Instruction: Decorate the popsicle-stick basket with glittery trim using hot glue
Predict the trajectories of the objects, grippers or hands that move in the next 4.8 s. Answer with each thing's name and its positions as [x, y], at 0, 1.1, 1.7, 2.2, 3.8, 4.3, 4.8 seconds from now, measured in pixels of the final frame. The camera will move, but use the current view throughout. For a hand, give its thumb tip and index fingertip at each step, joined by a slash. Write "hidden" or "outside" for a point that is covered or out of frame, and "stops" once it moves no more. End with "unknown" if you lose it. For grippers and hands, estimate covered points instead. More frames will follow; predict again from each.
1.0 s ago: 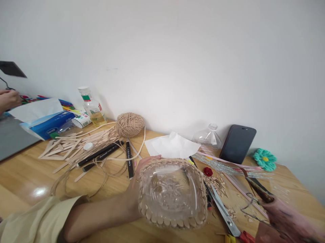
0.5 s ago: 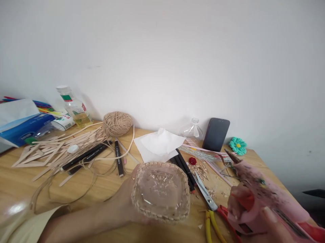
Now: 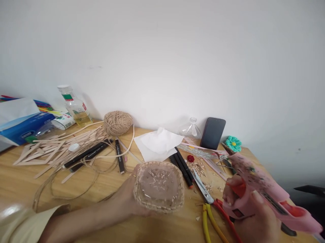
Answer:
pink hot glue gun: [260, 188] [260, 189] [256, 185] [254, 185] hidden [239, 187] hidden
left hand: [162, 215]/[159, 167] [172, 170]/[172, 171] [115, 70]/[118, 112] [135, 127]/[134, 125] [146, 186]/[145, 186] [147, 180]/[150, 184] [146, 177]/[146, 182]

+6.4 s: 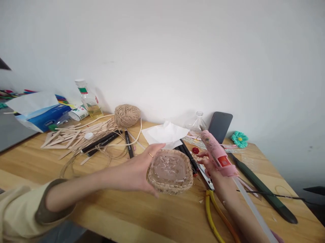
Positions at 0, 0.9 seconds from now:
popsicle-stick basket: [171, 171] [166, 166]
left hand: [158, 197]/[164, 143] [155, 182]/[157, 138]

